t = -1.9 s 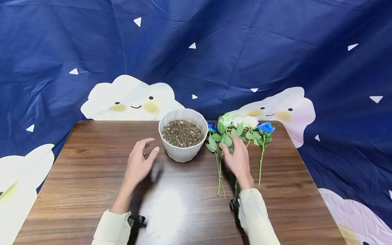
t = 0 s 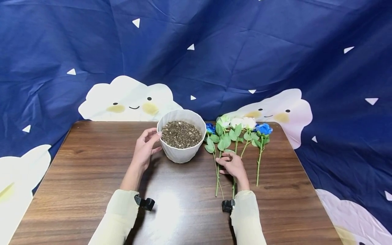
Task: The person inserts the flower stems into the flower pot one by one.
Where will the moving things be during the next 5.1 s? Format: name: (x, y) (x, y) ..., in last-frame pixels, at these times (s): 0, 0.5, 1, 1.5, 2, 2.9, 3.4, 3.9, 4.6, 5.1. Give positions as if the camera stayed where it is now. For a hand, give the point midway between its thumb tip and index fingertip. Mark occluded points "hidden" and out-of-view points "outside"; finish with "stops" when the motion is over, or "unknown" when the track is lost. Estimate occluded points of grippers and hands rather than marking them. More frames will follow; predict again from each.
pale green rose: (221, 146) (221, 146) (222, 146) (223, 145) (224, 143) (228, 138) (233, 129) (243, 122) (250, 109) (250, 108)
right hand: (224, 156) (222, 160) (224, 159) (225, 157) (225, 153) (229, 146) (233, 141) (235, 135) (237, 127) (237, 120)

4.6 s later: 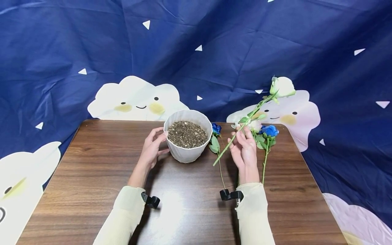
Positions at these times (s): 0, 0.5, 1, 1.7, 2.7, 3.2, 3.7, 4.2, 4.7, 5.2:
pale green rose: (257, 110) (256, 108) (259, 104) (251, 99) (239, 91) (225, 83) (209, 83) (192, 79) (192, 84) (201, 85)
right hand: (243, 127) (243, 120) (245, 115) (237, 111) (223, 106) (214, 101) (202, 104) (192, 106) (193, 111) (192, 107)

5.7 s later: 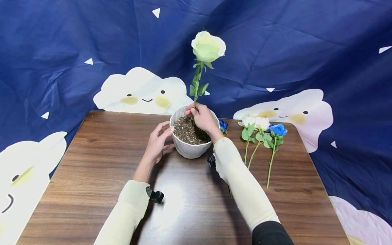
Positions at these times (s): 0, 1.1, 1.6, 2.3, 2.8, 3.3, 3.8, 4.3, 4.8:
pale green rose: (198, 78) (158, 95) stops
white rose: (247, 145) (247, 145) (247, 145) (247, 145) (247, 145) (248, 147) (247, 146) (251, 140) (255, 134)
right hand: (194, 109) (211, 101) (234, 112) (253, 127) (253, 141) (248, 148) (248, 146) (251, 138) (254, 133)

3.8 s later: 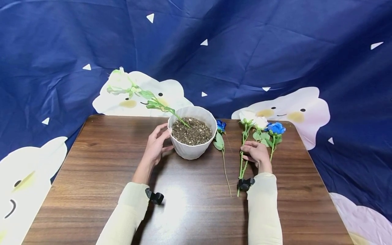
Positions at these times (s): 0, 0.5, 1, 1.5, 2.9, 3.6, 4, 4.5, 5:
white rose: (243, 145) (246, 139) (249, 133) (253, 126) (260, 106) (248, 89) (233, 84) (220, 79) (213, 80)
right hand: (247, 145) (249, 137) (251, 133) (254, 126) (261, 106) (244, 95) (228, 93) (218, 89) (211, 96)

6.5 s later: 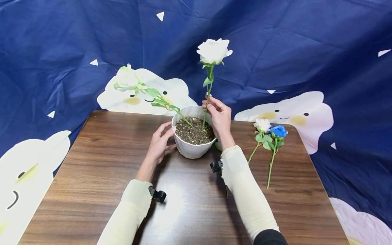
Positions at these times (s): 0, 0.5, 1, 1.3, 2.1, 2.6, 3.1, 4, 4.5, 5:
white rose: (209, 86) (210, 86) (209, 87) (216, 84) (223, 87) stops
right hand: (211, 100) (212, 101) (211, 102) (221, 97) (247, 110) (259, 123) (265, 137) (258, 149) stops

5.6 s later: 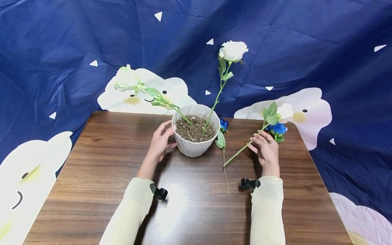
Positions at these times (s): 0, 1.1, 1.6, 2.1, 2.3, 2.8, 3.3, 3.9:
pale pink rose: (260, 132) (261, 125) (261, 118) (258, 112) (255, 110) (249, 102) (234, 98) (214, 94)
right hand: (259, 134) (262, 123) (261, 117) (258, 111) (255, 110) (244, 106) (231, 105) (214, 103)

